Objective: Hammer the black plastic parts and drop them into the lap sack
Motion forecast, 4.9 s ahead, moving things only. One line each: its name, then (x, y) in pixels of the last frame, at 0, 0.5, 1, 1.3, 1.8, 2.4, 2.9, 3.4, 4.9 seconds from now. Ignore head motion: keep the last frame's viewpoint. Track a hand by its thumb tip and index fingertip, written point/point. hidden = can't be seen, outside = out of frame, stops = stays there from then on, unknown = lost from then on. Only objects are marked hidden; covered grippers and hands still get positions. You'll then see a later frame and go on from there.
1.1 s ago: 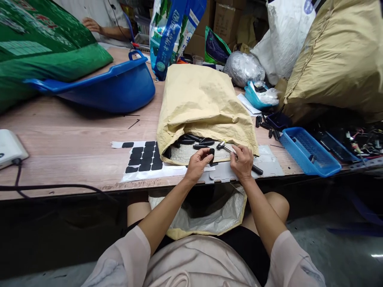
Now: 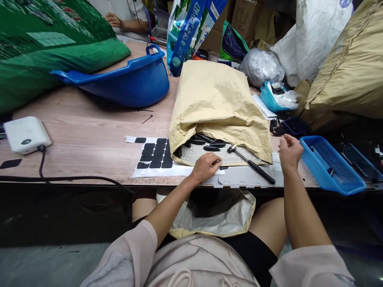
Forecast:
small hammer with black grip: (251, 163) (251, 163) (240, 168) (236, 169) (231, 167) (245, 161) (250, 160) stops
black plastic part: (211, 148) (214, 152) (216, 155) (216, 155) (214, 154) (216, 158) (226, 187) hidden hidden
black plastic part: (218, 144) (218, 144) (218, 144) (218, 144) (218, 144) (218, 144) (218, 144) (218, 144) (214, 155)
left hand: (219, 163)/(221, 162) (213, 154)/(214, 152) (216, 158)/(217, 155) (216, 158)/(217, 155) (217, 158)/(216, 156) (216, 161)/(217, 158) (225, 192)/(227, 188) (210, 199)/(213, 194) (216, 158)/(216, 154)
right hand: (279, 139)/(279, 136) (244, 157)/(243, 156) (237, 163)/(232, 157) (234, 166)/(228, 158) (229, 164)/(223, 156) (239, 156)/(236, 153) (243, 155)/(242, 154) stops

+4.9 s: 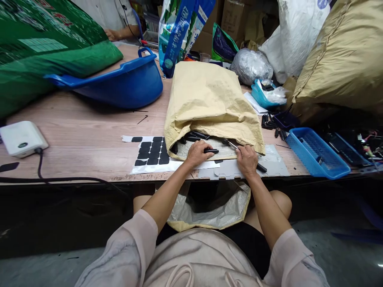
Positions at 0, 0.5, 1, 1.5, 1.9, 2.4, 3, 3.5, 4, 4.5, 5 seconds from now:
small hammer with black grip: (245, 155) (236, 160) (234, 159) (244, 155) (242, 154) stops
black plastic part: (210, 151) (211, 150) (212, 150) (211, 150) (211, 151) (223, 207) hidden hidden hidden hidden hidden
black plastic part: (174, 147) (174, 147) (174, 147) (174, 147) (174, 147) (174, 147) (174, 147) (174, 147) (174, 147) (183, 148) (208, 154)
left hand: (212, 153)/(212, 150) (213, 152)/(214, 150) (213, 153)/(214, 150) (212, 153)/(214, 150) (212, 154)/(213, 150) (221, 209)/(226, 206) (221, 195)/(222, 193) (174, 148)/(175, 141) (172, 154)/(175, 143) (181, 151)/(185, 146) (209, 157)/(210, 153)
right hand: (238, 149)/(237, 148) (234, 156)/(230, 152) (231, 156)/(226, 152) (236, 149)/(233, 146) stops

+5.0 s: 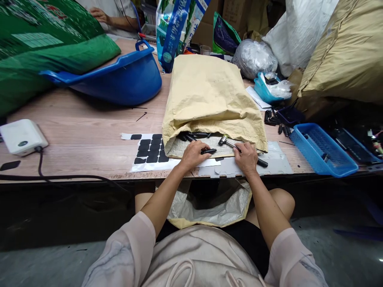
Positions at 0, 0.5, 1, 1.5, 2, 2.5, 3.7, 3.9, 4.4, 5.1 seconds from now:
small hammer with black grip: (242, 151) (245, 154) (234, 159) (238, 154) (242, 153) (242, 153) (241, 154) (242, 155) (241, 154) (247, 152)
black plastic part: (208, 151) (209, 150) (209, 150) (210, 149) (208, 146) (215, 195) hidden hidden hidden hidden
black plastic part: (191, 138) (191, 138) (191, 138) (191, 138) (191, 138) (191, 138) (191, 138) (191, 138) (191, 138) (209, 146)
left hand: (209, 154)/(210, 150) (212, 153)/(212, 149) (212, 153)/(213, 149) (212, 152)/(212, 146) (207, 143)/(209, 151) (216, 198)/(217, 196) (179, 143)/(179, 140) (186, 136)/(181, 134) (208, 127)/(206, 129) (211, 133)/(211, 133)
right hand: (235, 148)/(234, 145) (238, 147)/(236, 144) (231, 155)/(226, 151) (231, 149)/(228, 146) (235, 149)/(233, 146) (234, 149)/(233, 146) (234, 149)/(232, 146) (234, 149)/(232, 146) (233, 149)/(231, 146) (239, 146)/(237, 143)

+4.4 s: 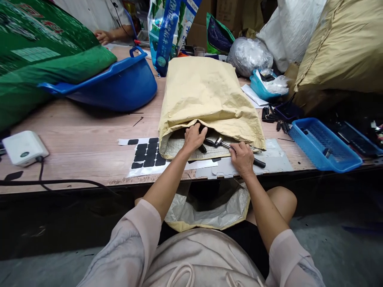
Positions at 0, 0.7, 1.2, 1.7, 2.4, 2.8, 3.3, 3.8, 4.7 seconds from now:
small hammer with black grip: (240, 153) (245, 151) (245, 151) (239, 158) (235, 162) (230, 161) (246, 156) stops
black plastic part: (202, 147) (205, 148) (214, 149) (211, 154) (211, 153) (212, 153) (212, 152) (213, 150) (215, 156)
left hand: (205, 128)/(203, 130) (208, 134)/(208, 133) (214, 152)/(213, 149) (212, 156)/(212, 154) (211, 156)/(213, 152) (212, 156)/(214, 152) (212, 155)/(213, 152) (209, 151)/(212, 153) (211, 153)/(214, 158)
right hand: (231, 148)/(230, 146) (237, 146)/(235, 142) (238, 145)/(236, 142) (236, 154)/(233, 149) (232, 159)/(228, 154) (229, 159)/(224, 154) (238, 148)/(235, 146) (237, 149)/(235, 146) (215, 156)/(217, 156)

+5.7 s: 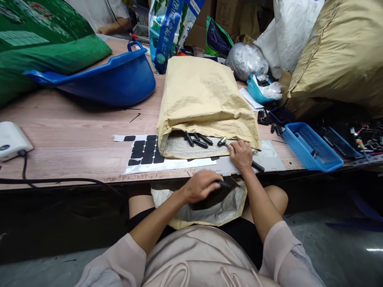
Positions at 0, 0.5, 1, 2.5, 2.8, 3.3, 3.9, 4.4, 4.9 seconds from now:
small hammer with black grip: (241, 155) (242, 156) (241, 156) (227, 164) (223, 163) (243, 156) stops
black plastic part: (189, 140) (189, 140) (190, 141) (206, 153) (206, 153) (208, 154) (217, 198) hidden hidden
black plastic part: (200, 143) (200, 143) (200, 143) (200, 143) (200, 143) (200, 143) (200, 143) (203, 144) (206, 151)
left hand: (220, 185)/(222, 184) (212, 191)/(215, 187) (188, 143)/(195, 142) (207, 155)/(208, 153) (207, 156)/(208, 153) (207, 156)/(208, 154) (215, 202)/(217, 197) (208, 148)/(207, 147) (207, 153)/(206, 150)
right hand: (230, 146)/(230, 147) (230, 146)/(231, 147) (230, 146)/(230, 147) (224, 157)/(220, 156) (219, 158)/(215, 157) (233, 147)/(232, 147) stops

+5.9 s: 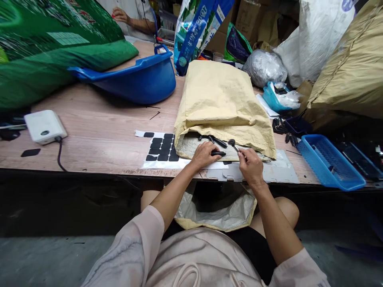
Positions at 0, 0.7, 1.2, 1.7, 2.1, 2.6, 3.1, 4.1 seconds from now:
small hammer with black grip: (244, 158) (253, 161) (253, 161) (253, 160) (253, 161) (247, 160) (240, 163) (248, 158)
black plastic part: (218, 153) (231, 199) hidden hidden hidden hidden hidden hidden
black plastic part: (220, 143) (220, 143) (220, 143) (222, 144) (217, 153) stops
left hand: (219, 156)/(218, 153) (231, 200)/(232, 196) (221, 207)/(225, 200) (220, 147)/(223, 145) (218, 155)/(219, 152) stops
right hand: (239, 153)/(236, 151) (244, 152)/(244, 149) (244, 151)/(243, 149) (243, 151)/(243, 149) (244, 152)/(243, 149) (241, 154)/(238, 149) (235, 158)/(230, 151) (239, 151)/(237, 146)

